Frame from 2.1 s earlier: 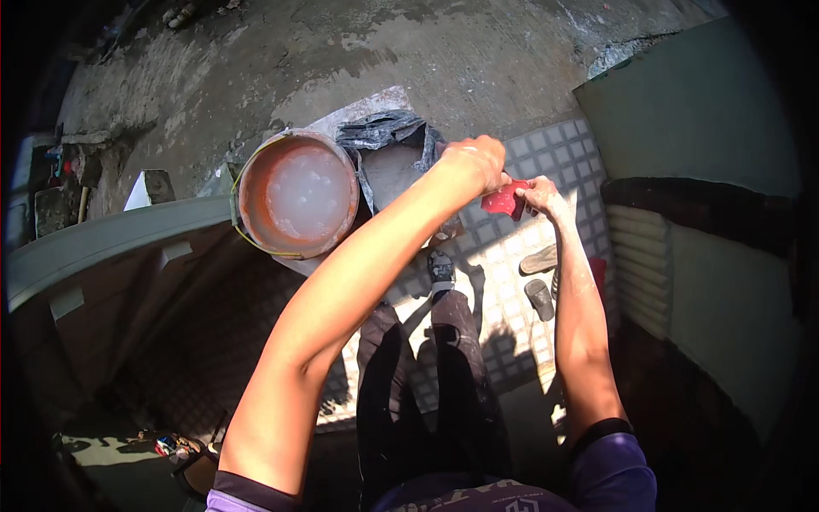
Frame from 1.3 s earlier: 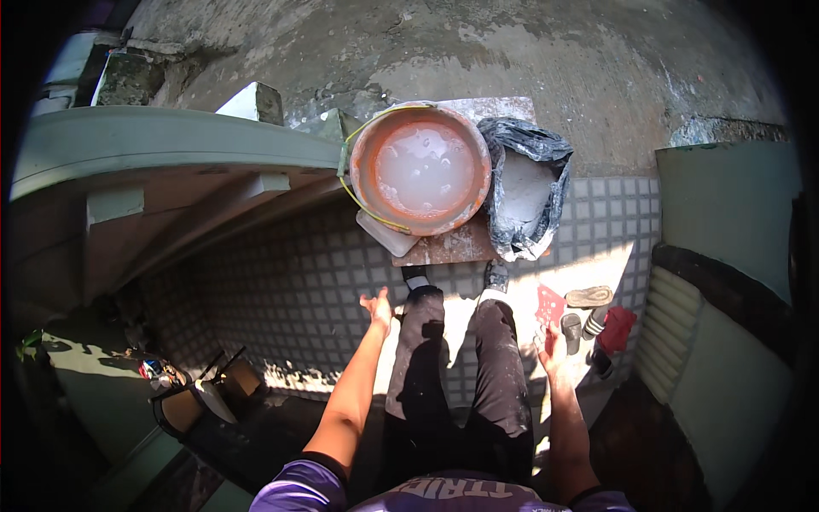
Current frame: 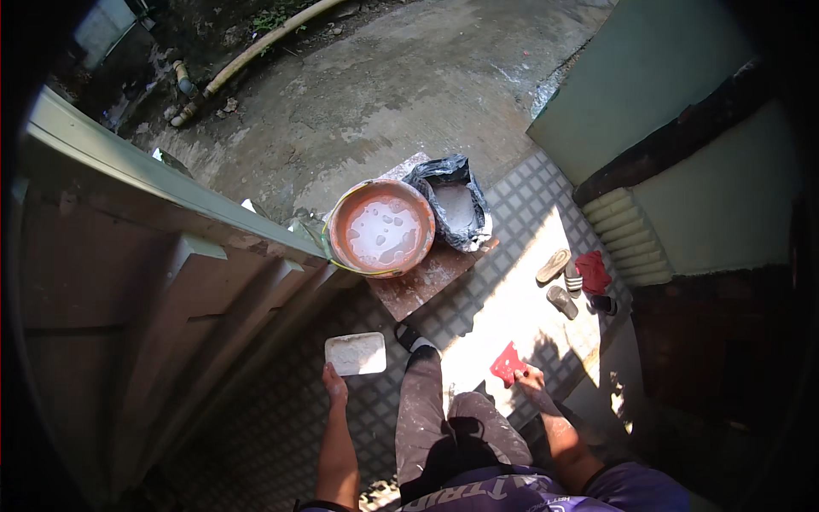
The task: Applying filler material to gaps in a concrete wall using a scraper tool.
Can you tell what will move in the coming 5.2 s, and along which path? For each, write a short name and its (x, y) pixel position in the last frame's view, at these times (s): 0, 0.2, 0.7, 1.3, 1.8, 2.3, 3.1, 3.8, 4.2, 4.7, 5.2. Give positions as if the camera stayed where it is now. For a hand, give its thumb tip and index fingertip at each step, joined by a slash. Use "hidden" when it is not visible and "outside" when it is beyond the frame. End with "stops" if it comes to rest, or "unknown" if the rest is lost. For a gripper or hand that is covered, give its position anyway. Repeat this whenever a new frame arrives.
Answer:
red plastic scraper: (508, 364) (479, 376) (552, 401) (321, 484) (222, 503) outside hidden (142, 510) outside outside outside
white rectangular filler tray: (356, 355) (342, 409) (330, 471) outside outside outside outside outside outside outside outside
left hand: (327, 362)/(332, 358) (310, 411)/(316, 407) (295, 467)/(298, 456) outside outside outside outside outside outside stops
right hand: (513, 372)/(514, 371) (488, 385)/(490, 377) (562, 410)/(556, 406) (341, 489)/(335, 485) (226, 500)/(225, 496) outside unknown

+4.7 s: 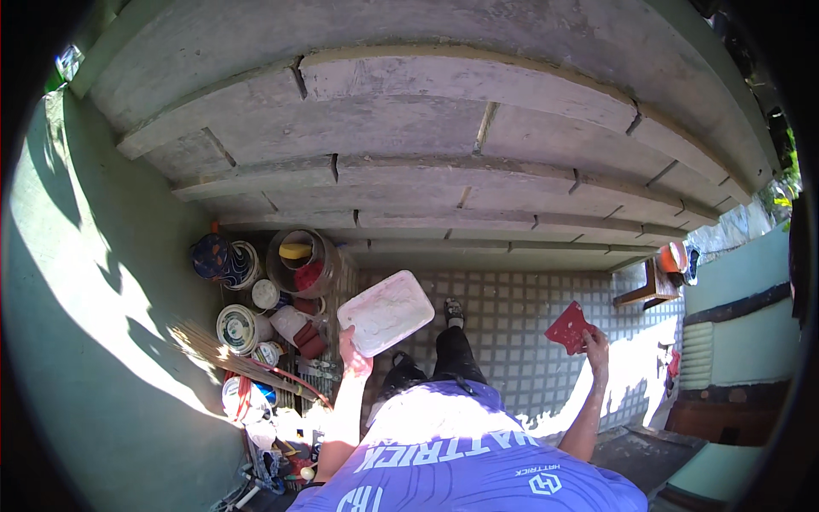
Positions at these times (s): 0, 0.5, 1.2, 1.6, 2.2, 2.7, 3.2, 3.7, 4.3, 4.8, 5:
red plastic scraper: (569, 328) (611, 313) (489, 250) (476, 235) (487, 251) (472, 270) (472, 269) (467, 251) (466, 237) (482, 227) (491, 211)
white rectangular filler tray: (385, 314) (390, 309) (435, 273) (441, 266) (432, 261) (429, 271) (427, 275) (432, 270) (443, 262) (434, 251) (420, 259)
left hand: (348, 329)/(356, 312) (357, 323)/(365, 305) (408, 287)/(399, 267) (417, 277)/(405, 256) (409, 278)/(394, 249) (408, 287)/(393, 258) (406, 293)/(391, 263) (409, 285)/(394, 256) (418, 275)/(402, 250) (412, 265)/(397, 249) (394, 281)/(384, 266)
right hand: (584, 332)/(581, 330) (621, 331)/(626, 330) (513, 251)/(509, 242) (494, 238)/(491, 225) (499, 233)/(489, 220) (478, 249)/(470, 239) (481, 257)/(473, 237) (474, 250)/(469, 222) (480, 233)/(467, 222) (489, 204)/(482, 200) (500, 190)/(486, 188)

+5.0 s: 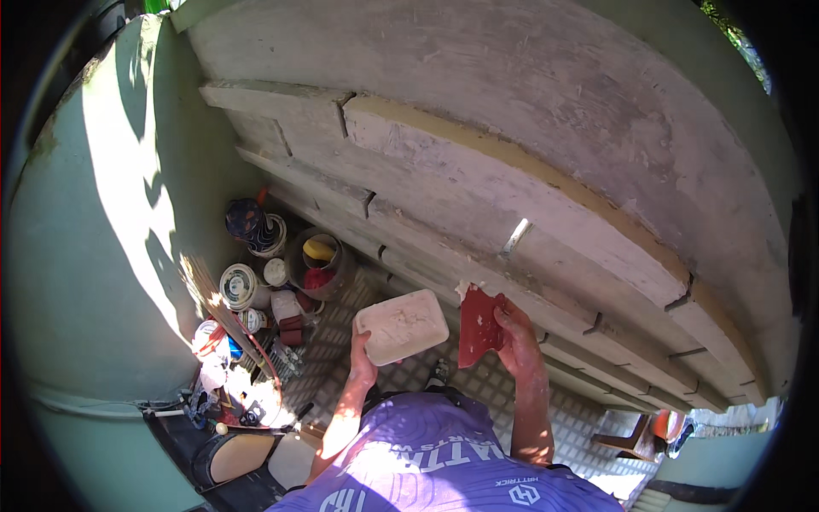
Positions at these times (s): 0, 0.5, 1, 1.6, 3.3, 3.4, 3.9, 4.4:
red plastic scraper: (480, 324) (447, 307) (456, 187) (455, 179) (394, 199) (503, 227) (417, 189) (394, 183)
white rectangular filler tray: (402, 326) (369, 336) (337, 333) (310, 329) (314, 327) (312, 326) (322, 330) (320, 329)
left hand: (365, 333)/(369, 314) (331, 346)/(347, 336) (296, 331)/(318, 323) (271, 323)/(292, 319) (276, 319)/(298, 312) (273, 322)/(294, 313) (284, 322)/(308, 315) (281, 321)/(304, 317)
right hand: (498, 309)/(489, 299) (465, 311)/(458, 294) (442, 230)/(427, 186) (433, 206)/(425, 166) (403, 230)/(389, 193) (475, 257)/(487, 220) (405, 227)/(400, 187) (387, 218)/(376, 179)

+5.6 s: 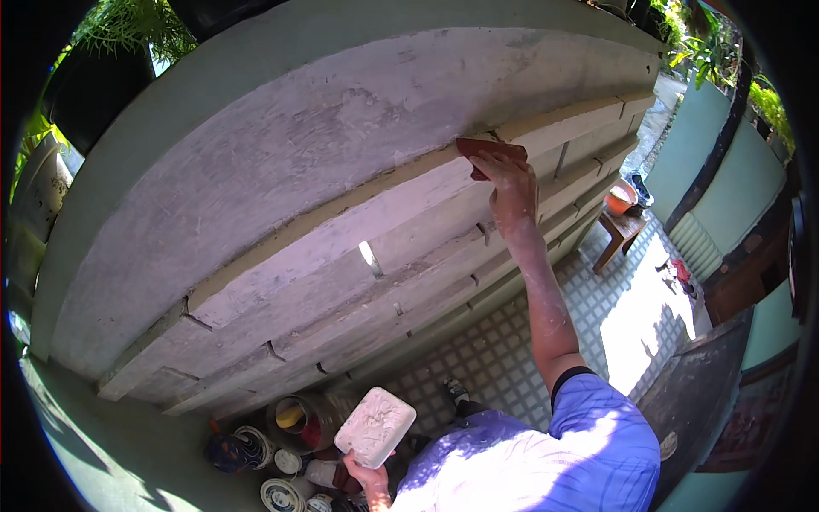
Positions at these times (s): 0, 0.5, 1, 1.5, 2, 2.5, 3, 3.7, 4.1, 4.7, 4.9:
red plastic scraper: (490, 156) (483, 152) (487, 158) (474, 146) (449, 192) (394, 199) (268, 271) (252, 324) (256, 340) (281, 265) (302, 356)
white rectangular filler tray: (375, 428) (371, 420) (365, 424) (368, 424) (366, 433) (360, 441) (357, 458) (347, 472) (350, 471) (348, 463) (342, 461)
left hand: (346, 452)/(353, 431) (343, 445)/(349, 425) (339, 449)/(345, 429) (343, 452)/(350, 431) (343, 462)/(347, 442) (339, 471)/(341, 452) (346, 490)/(342, 469) (341, 502)/(337, 486) (349, 501)/(342, 487) (342, 491)/(335, 475) (350, 504)/(330, 481)
right hand: (497, 181)/(476, 154) (504, 169)/(478, 156) (512, 166)/(484, 160) (501, 165)/(474, 156) (477, 196)/(444, 189) (433, 214)/(390, 204) (306, 273)/(259, 279) (273, 353)/(243, 345) (279, 367)/(248, 362) (304, 293)/(263, 279) (330, 360)/(302, 348)

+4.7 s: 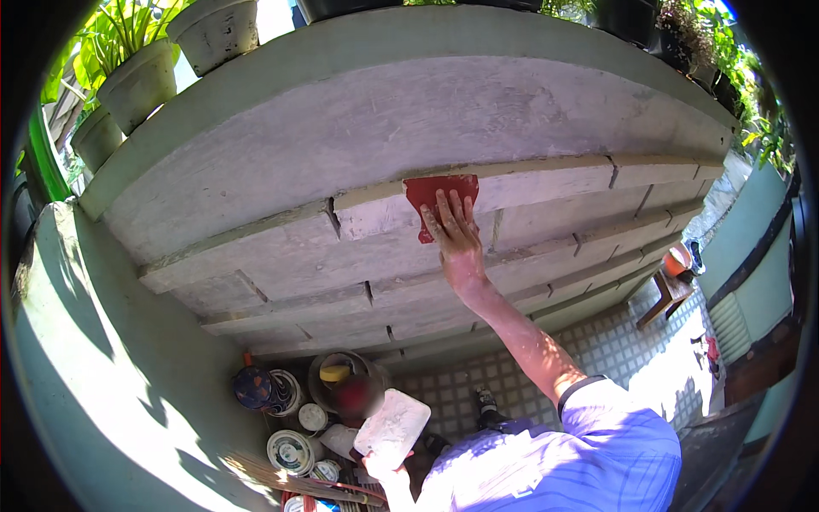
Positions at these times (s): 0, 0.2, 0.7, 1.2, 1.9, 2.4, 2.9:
red plastic scraper: (440, 201) (415, 295) (439, 357) (475, 342) (473, 340) (460, 378) (461, 380)
white rectangular filler tray: (392, 428) (395, 420) (439, 377) (465, 368) (481, 356) (468, 397) (440, 439)
left hand: (376, 454)/(370, 439) (387, 467)/(373, 439) (406, 385)/(402, 366) (439, 375)/(431, 362) (456, 364)/(448, 354) (439, 406)/(433, 387) (406, 458)/(409, 443)
right hand: (446, 234)/(424, 205) (438, 306)/(420, 286) (451, 353)/(429, 347) (482, 335)/(465, 325) (484, 330)/(467, 327) (473, 369)/(457, 357) (472, 378)/(460, 363)

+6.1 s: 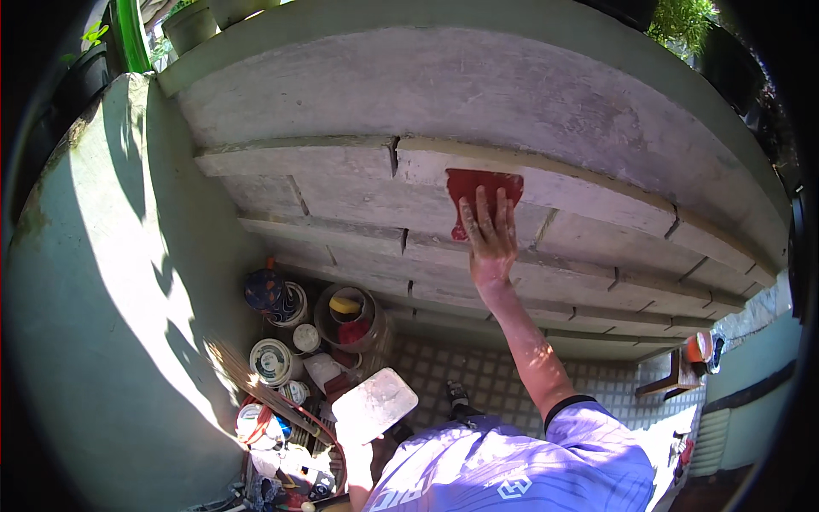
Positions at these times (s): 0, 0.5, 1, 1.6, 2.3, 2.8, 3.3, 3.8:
red plastic scraper: (482, 196) (536, 210) (553, 236) (461, 322) (411, 362) (428, 319) (456, 173) (472, 157)
white rectangular filler tray: hidden (376, 403) (397, 385) (416, 363) (407, 371) (394, 380) (369, 394) (351, 403)
right hand: (471, 226)/(463, 198) (526, 235)/(523, 210) (545, 260)/(543, 238) (477, 315)/(476, 297) (419, 359)/(406, 343) (435, 308)/(432, 289) (439, 208)/(431, 188) (467, 188)/(454, 159)

